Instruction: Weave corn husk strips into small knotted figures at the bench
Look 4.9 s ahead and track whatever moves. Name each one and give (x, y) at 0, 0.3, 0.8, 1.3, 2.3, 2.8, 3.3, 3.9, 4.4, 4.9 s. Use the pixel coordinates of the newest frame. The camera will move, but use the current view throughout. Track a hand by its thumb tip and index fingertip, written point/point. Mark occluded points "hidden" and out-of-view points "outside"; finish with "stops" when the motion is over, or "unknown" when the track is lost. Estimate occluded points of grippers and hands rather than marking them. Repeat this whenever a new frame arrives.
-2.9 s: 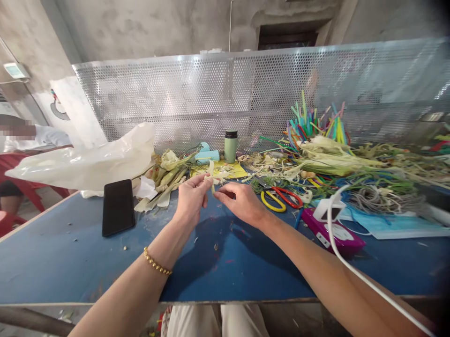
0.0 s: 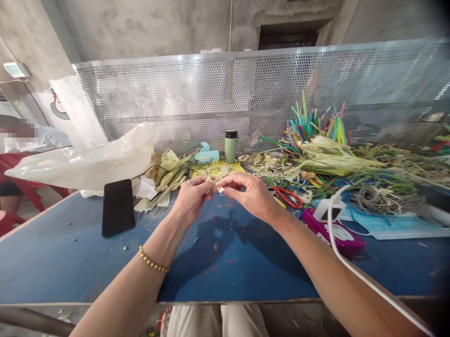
left hand: (220, 184)/(217, 183) (222, 190)/(222, 189) (227, 193)/(226, 185) (230, 187)/(226, 188) (221, 185)/(218, 186) (227, 189)/(222, 189) (230, 190)/(224, 190) (231, 191)/(225, 192) (231, 193)/(224, 192) (231, 196)/(223, 195)
right hand: (223, 188)/(218, 187) (225, 184)/(224, 187) (225, 187)/(227, 190) (224, 184)/(228, 187) (229, 186)/(222, 178) (223, 184)/(228, 191) stops

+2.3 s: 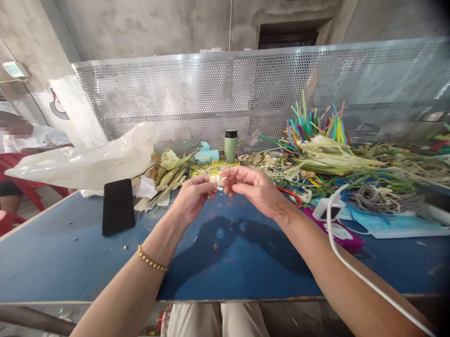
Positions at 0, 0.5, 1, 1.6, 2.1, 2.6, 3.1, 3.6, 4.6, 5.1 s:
small knotted corn husk strip: (217, 183) (220, 185) (221, 186) (222, 188) (221, 188) (222, 191) stops
left hand: (221, 185)/(218, 185) (227, 188)/(222, 189) (230, 189)/(223, 190) (231, 191)/(224, 191) (230, 192)/(223, 192) (231, 195)/(223, 195) (233, 200)/(225, 198) (233, 195)/(228, 196) (229, 189)/(222, 192) (227, 189)/(220, 191)
right hand: (229, 185)/(222, 177) (223, 183)/(228, 190) (226, 186)/(228, 192) (226, 187)/(227, 192) (225, 187)/(225, 191) (225, 189)/(228, 193) (219, 189)/(226, 189) (223, 188)/(228, 192) (227, 187)/(233, 196) (227, 183)/(228, 189)

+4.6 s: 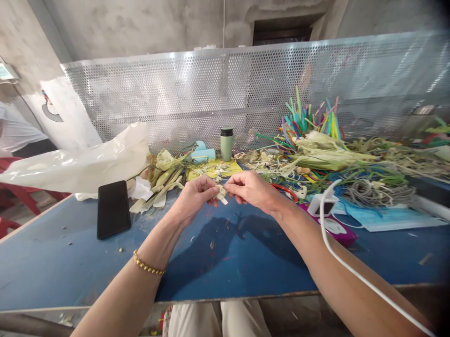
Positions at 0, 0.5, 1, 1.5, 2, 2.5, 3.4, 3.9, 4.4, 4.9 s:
small knotted corn husk strip: (221, 193) (220, 190) (218, 192) (218, 190) (218, 189) (219, 189) (215, 182) stops
left hand: (224, 188)/(217, 191) (222, 187)/(215, 190) (219, 188)/(215, 190) (216, 187)/(215, 189) (224, 186)/(215, 190) (226, 188)/(223, 191) (219, 181)/(216, 180) (218, 179)/(213, 178) (222, 183)/(218, 182) (223, 184)/(220, 182)
right hand: (222, 185)/(228, 194) (221, 181)/(223, 188) (222, 186)/(222, 190) (222, 185)/(223, 190) (221, 184)/(222, 187) (224, 184)/(226, 191) (217, 190)/(220, 198) (223, 191)/(225, 197) (221, 182)/(223, 190) (222, 181)/(224, 190)

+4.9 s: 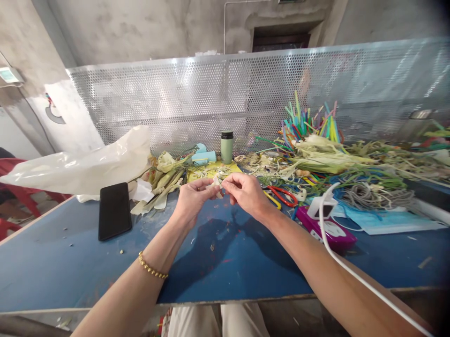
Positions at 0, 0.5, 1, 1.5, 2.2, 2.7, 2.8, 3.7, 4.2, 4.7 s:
left hand: (223, 186)/(220, 185) (224, 188)/(222, 185) (225, 188)/(227, 186) (221, 188)/(224, 180) (226, 185)/(227, 180) (228, 189)/(226, 192) (228, 189)/(226, 193) (226, 190)/(223, 197) (218, 182)/(219, 187) (222, 186)/(222, 188)
right hand: (223, 184)/(224, 192) (224, 179)/(224, 187) (223, 181)/(225, 187) (225, 179)/(226, 185) (224, 177)/(226, 184) (221, 182)/(223, 182) (220, 181)/(223, 182) (221, 183)/(222, 188) (222, 181)/(227, 191) (218, 191)/(219, 197)

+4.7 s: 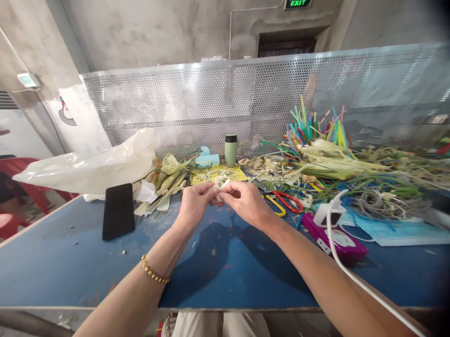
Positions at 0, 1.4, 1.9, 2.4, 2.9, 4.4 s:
small knotted corn husk strip: (220, 190) (224, 192) (221, 195) (222, 195) (221, 197) (227, 202)
left hand: (224, 189)/(224, 192) (231, 194)/(229, 195) (227, 192)/(226, 198) (230, 197)/(226, 206) (230, 191)/(226, 197) (232, 193)/(229, 195)
right hand: (220, 195)/(221, 200) (226, 187)/(230, 195) (225, 188)/(227, 195) stops

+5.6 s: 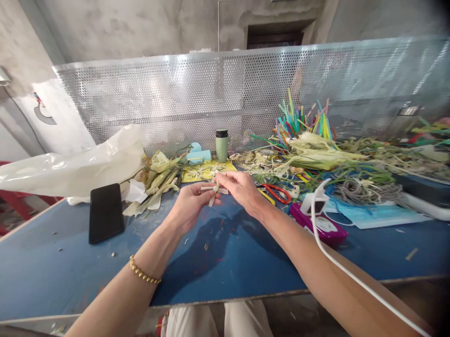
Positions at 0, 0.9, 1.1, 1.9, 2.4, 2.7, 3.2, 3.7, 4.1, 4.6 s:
left hand: (221, 192)/(220, 188) (220, 195)/(217, 202) (220, 195)/(219, 201) (216, 189)/(213, 195) (216, 190)/(212, 194) (216, 191)/(214, 192) (216, 194)/(211, 179) (220, 191)/(209, 173) (218, 191)/(211, 174) (217, 197)/(219, 195)
right hand: (216, 176)/(218, 187) (215, 183)/(217, 189) (214, 183)/(217, 189) (214, 190)/(216, 197) (214, 192)/(214, 198) (222, 177)/(220, 181) (218, 183)/(213, 179) (212, 192)/(217, 192) (212, 188)/(214, 190) (211, 186)/(214, 189)

